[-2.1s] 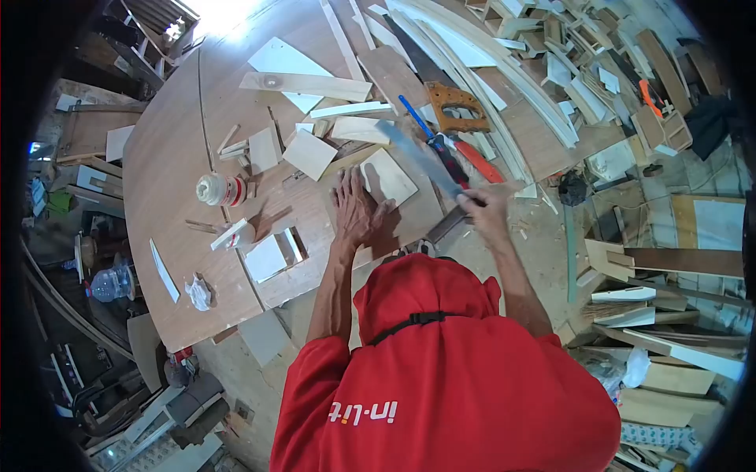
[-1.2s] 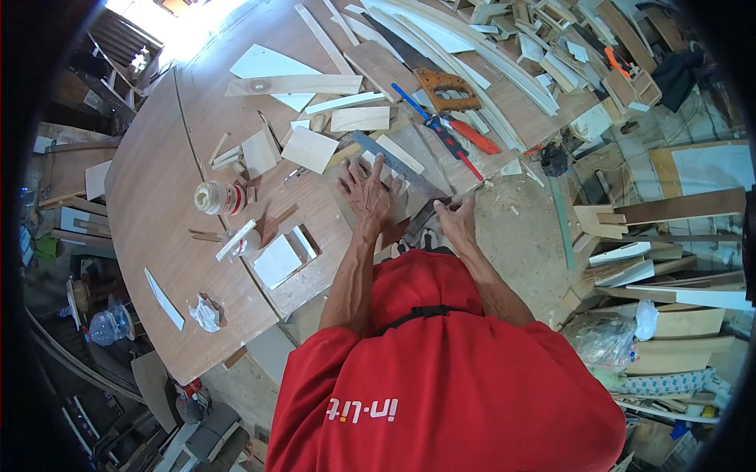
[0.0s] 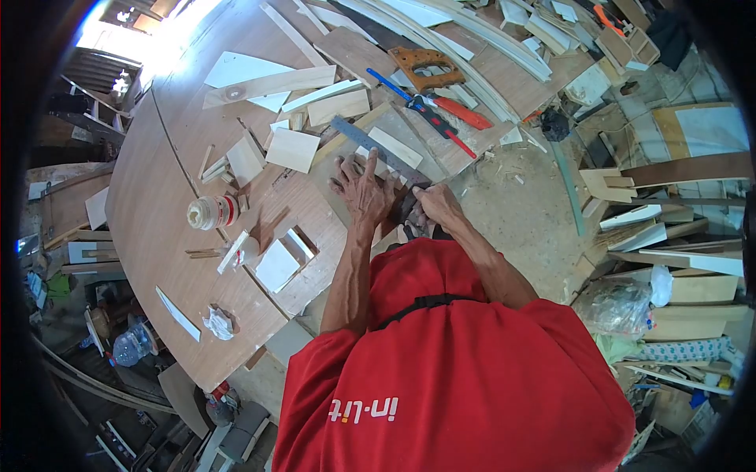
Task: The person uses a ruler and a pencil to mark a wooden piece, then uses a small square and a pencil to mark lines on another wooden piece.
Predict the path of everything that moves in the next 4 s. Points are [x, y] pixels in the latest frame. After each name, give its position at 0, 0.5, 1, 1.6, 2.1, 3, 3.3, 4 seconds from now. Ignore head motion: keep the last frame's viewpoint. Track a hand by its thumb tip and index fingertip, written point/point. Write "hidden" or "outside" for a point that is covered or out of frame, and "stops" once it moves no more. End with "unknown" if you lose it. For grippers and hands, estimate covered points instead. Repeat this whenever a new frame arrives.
steel try square with dark handle: [396, 163] [391, 158] [389, 156] [389, 156] [388, 156] [384, 156] stops
right hand: [414, 188]/[419, 209] [412, 181]/[422, 196] [410, 180]/[423, 168] [414, 177]/[423, 172] [414, 177]/[424, 170] [456, 121]/[455, 119] [410, 114]/[395, 109] [386, 125]/[383, 122]

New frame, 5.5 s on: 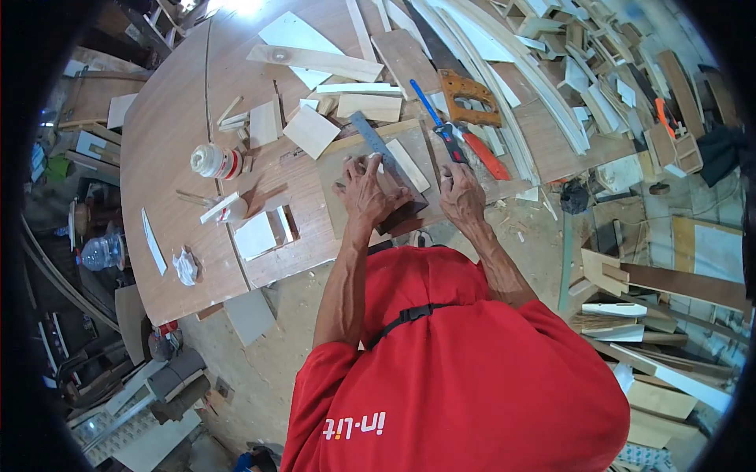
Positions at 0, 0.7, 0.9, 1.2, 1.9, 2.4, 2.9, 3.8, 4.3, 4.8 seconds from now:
steel try square with dark handle: [395, 169] [404, 219] [376, 143] [405, 211] [385, 166] [396, 171] [396, 169] [394, 172] stops
dark pencil: hidden hidden hidden hidden hidden hidden hidden hidden [419, 115] [450, 195]
thin pale plywood rectangle: [312, 131] [312, 131] [303, 129] [301, 112] [335, 89] stops
right hand: [444, 177]/[447, 166] [327, 151]/[335, 117] [312, 156]/[318, 116] [307, 131]/[324, 96] [390, 131]/[390, 119] [480, 154]/[485, 143] [405, 136]/[402, 126] [387, 121]/[389, 118] [442, 134]/[440, 128] [431, 205]/[436, 198]

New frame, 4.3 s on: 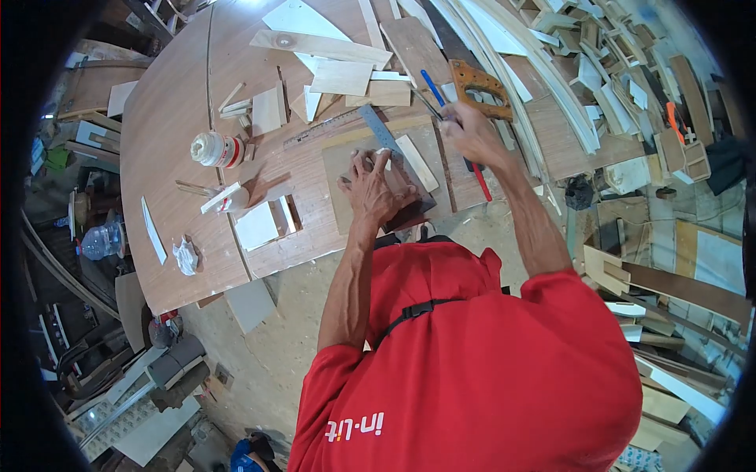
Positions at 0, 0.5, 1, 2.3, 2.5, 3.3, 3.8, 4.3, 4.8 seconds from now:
steel try square with dark handle: [404, 165] [405, 169] [404, 172] [436, 133] [436, 131] [440, 126] [441, 128] [447, 124] [438, 111]
dark pencil: [429, 106] [458, 189] [409, 215] [443, 174] [443, 171] [440, 168] [440, 168] [446, 158] [424, 124]
clear plastic ruler: [333, 125] [333, 125] [333, 125] [348, 121] [347, 121] [355, 118] [354, 117] [338, 141] [342, 178]
left hand: [413, 197]/[387, 153] [412, 194]/[385, 153] [392, 187]/[370, 148] [341, 123]/[335, 111] [337, 125]/[339, 112] [328, 127]/[344, 113] [332, 118]/[341, 113] [325, 154]/[315, 156] [337, 188]/[329, 197]
right hand: [452, 126]/[451, 120] [439, 199]/[443, 192] [419, 221]/[404, 199] [441, 185]/[436, 167] [440, 185]/[436, 166] [438, 185]/[433, 164] [437, 184]/[433, 164] [450, 173]/[442, 153] [419, 145]/[430, 141]

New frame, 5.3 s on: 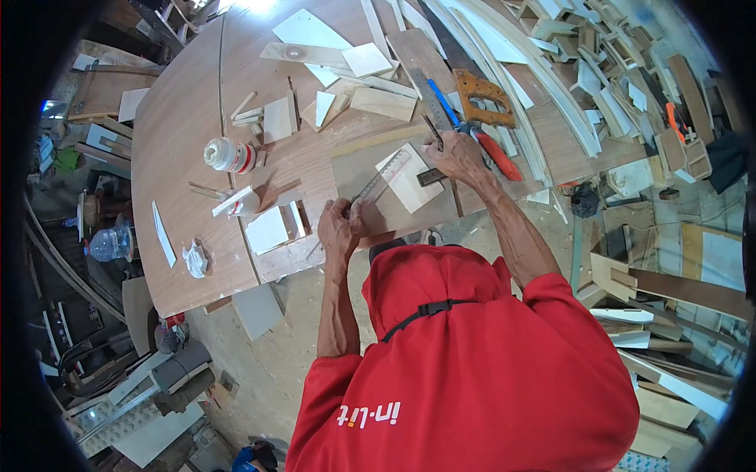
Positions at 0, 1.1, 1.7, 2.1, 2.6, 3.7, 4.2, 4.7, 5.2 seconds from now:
dark pencil: [433, 132] [422, 139] [438, 143] [419, 210] [460, 181] [483, 201] [484, 193] [471, 240] [463, 188]
clear plastic ruler: [364, 197] [362, 198] [352, 190] [361, 190] [361, 193] [378, 213] [381, 217] [380, 220] [359, 218]
left hand: [359, 201]/[349, 207] [381, 195]/[374, 178] [363, 177]/[359, 178] [329, 171]/[337, 168] [382, 195]/[384, 200] [323, 204]/[328, 203] [335, 212]/[335, 215] [329, 205]/[328, 204] [336, 172]/[343, 164]
right hand: [428, 146]/[433, 144] [412, 159]/[412, 148] [413, 160]/[417, 154] [409, 222]/[411, 211] [434, 211]/[432, 203] [451, 227]/[455, 225] [454, 220]/[457, 219] [445, 233]/[453, 226] [435, 193]/[438, 193]

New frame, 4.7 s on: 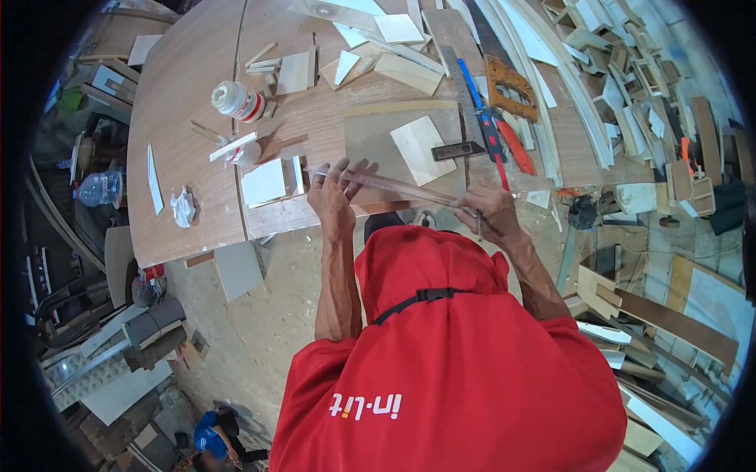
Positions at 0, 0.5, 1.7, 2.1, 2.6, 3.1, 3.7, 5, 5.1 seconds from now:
dark pencil: [478, 223] [478, 170] [490, 158] [474, 145] [473, 142] [476, 156] [477, 164] stops
clear plastic ruler: [387, 186] [368, 180] [384, 202] stops
left hand: [336, 163]/[334, 163] [352, 128]/[361, 121] [418, 206]/[432, 178] [399, 199]/[404, 175] stops
right hand: [453, 211]/[462, 205] [449, 169]/[451, 170] [455, 182]/[458, 184] [471, 159]/[470, 145] [464, 152]/[464, 133] [460, 165]/[465, 157] [454, 171]/[458, 160] stops

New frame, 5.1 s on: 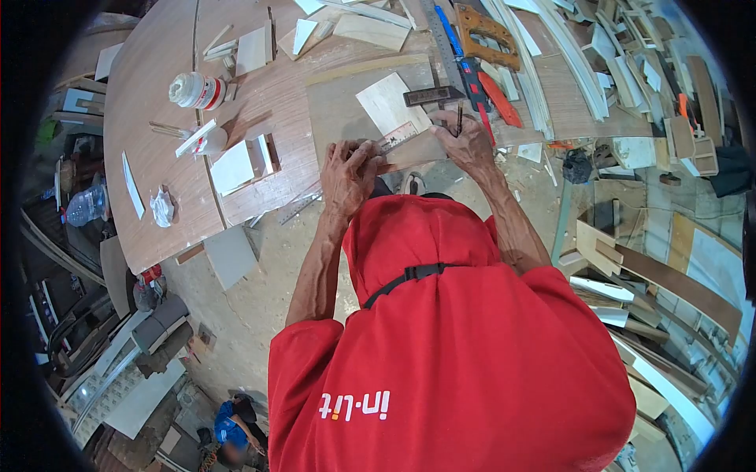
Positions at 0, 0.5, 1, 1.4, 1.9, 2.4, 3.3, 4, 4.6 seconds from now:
dark pencil: [459, 120] [458, 122] [490, 122] [467, 130] [458, 126] [456, 128] [444, 116] [442, 115] [432, 81]
clear plastic ruler: [352, 170] [352, 170] [352, 171] [352, 170] [351, 171] [351, 170] [327, 138] stops
left hand: [376, 161]/[372, 144] [378, 160]/[372, 143] [377, 161]/[371, 145] [377, 161]/[371, 144] [379, 161]/[371, 144] [378, 161]/[370, 145] [354, 126]/[348, 109] stops
right hand: [434, 128]/[436, 117] [432, 129]/[434, 119] [478, 99]/[448, 112] [428, 122]/[432, 124] [429, 123]/[427, 121] [429, 125]/[428, 123] [425, 104]/[420, 85] [420, 105]/[415, 92] [411, 83]/[409, 80]

